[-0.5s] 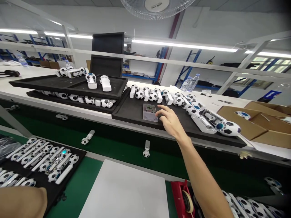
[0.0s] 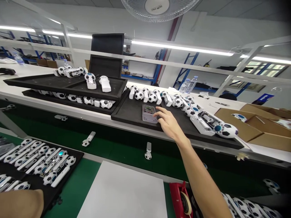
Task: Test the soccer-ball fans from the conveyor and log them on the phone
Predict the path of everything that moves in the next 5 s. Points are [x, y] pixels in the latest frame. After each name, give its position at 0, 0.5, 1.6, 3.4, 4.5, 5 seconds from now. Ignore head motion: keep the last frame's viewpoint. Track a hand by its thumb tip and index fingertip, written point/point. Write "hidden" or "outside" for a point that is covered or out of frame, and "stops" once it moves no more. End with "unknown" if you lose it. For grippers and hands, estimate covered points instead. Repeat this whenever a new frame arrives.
soccer-ball handheld fan: hidden [94, 144] [131, 154] stops
soccer-ball handheld fan: [89, 139] hidden [98, 139] [105, 158] [120, 215] outside
right hand: [160, 119]/[153, 118] [160, 119]/[152, 118] [160, 118]/[152, 114] [159, 120]/[152, 118] [159, 119]/[151, 116] [156, 117]/[148, 113]

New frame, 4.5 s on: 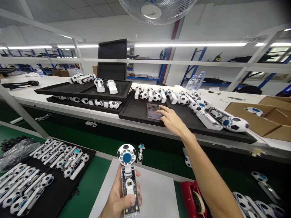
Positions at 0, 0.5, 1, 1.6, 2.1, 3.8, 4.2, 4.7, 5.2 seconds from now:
soccer-ball handheld fan: [129, 179] [128, 182] [124, 176] [129, 175] [130, 175] hidden [134, 173] [133, 167] [134, 169]
left hand: [134, 196]/[133, 171] [133, 204]/[136, 176] [131, 196]/[132, 167] [135, 196]/[136, 168] [136, 190]/[138, 168] unknown
right hand: [163, 116]/[155, 113] [160, 115]/[153, 111] [160, 115]/[152, 111] [160, 115]/[153, 111] [160, 116]/[153, 116] [159, 114]/[152, 108] [160, 115]/[153, 111] [165, 113]/[159, 115] [164, 114]/[158, 118]

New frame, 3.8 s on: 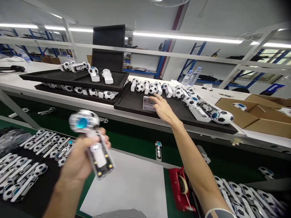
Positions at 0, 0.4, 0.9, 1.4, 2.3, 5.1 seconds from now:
right hand: [154, 105]/[148, 100] [155, 107]/[148, 103] [160, 105]/[154, 107] [159, 106]/[153, 110] [152, 106]/[145, 101] [152, 123]/[150, 118]

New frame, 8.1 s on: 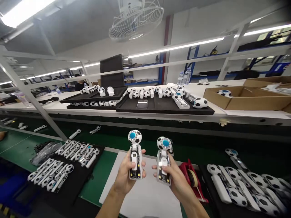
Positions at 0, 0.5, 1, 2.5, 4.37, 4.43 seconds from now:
soccer-ball handheld fan: [135, 154] [140, 140] [142, 136] [145, 140] hidden [135, 140]
soccer-ball handheld fan: [164, 160] [164, 144] [163, 140] [166, 142] hidden [155, 146]
left hand: [137, 163]/[139, 150] [143, 152]/[145, 139] [146, 146]/[148, 133] [145, 142]/[148, 139] unknown
right hand: [162, 164]/[162, 152] [160, 153]/[165, 136] [160, 147]/[165, 130] [164, 145]/[166, 136] unknown

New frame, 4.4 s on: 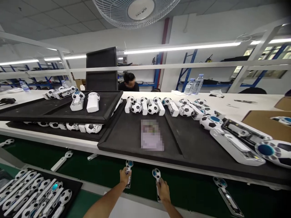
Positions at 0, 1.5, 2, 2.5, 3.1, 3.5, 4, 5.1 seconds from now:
soccer-ball handheld fan: [129, 174] [141, 184] stops
soccer-ball handheld fan: [158, 183] [184, 194] stops
soccer-ball handheld fan: [92, 157] [108, 169] [109, 192] outside outside outside outside outside
left hand: [131, 171]/[129, 168] [112, 168]/[113, 167] unknown
right hand: [158, 180]/[159, 179] [167, 175]/[152, 161] [154, 146]/[142, 137] [155, 145]/[145, 142] [162, 146]/[153, 147] [152, 141]/[142, 134] [153, 141]/[142, 134] [163, 146]/[153, 148]

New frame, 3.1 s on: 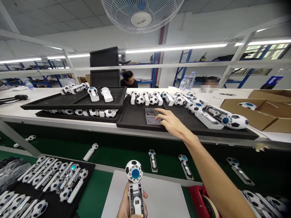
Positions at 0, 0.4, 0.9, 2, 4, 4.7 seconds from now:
soccer-ball handheld fan: [135, 188] [130, 189] [131, 194] [133, 202] [119, 215] outside
left hand: [142, 213]/[138, 185] [138, 206]/[139, 184] [137, 205]/[138, 183] [140, 210]/[139, 184] [128, 162]/[127, 158] [161, 160]/[158, 159]
right hand: [162, 121]/[157, 123] [156, 118]/[148, 116] [157, 118]/[148, 116] [163, 120]/[157, 123] [156, 189]/[144, 177] [162, 206]/[152, 169]

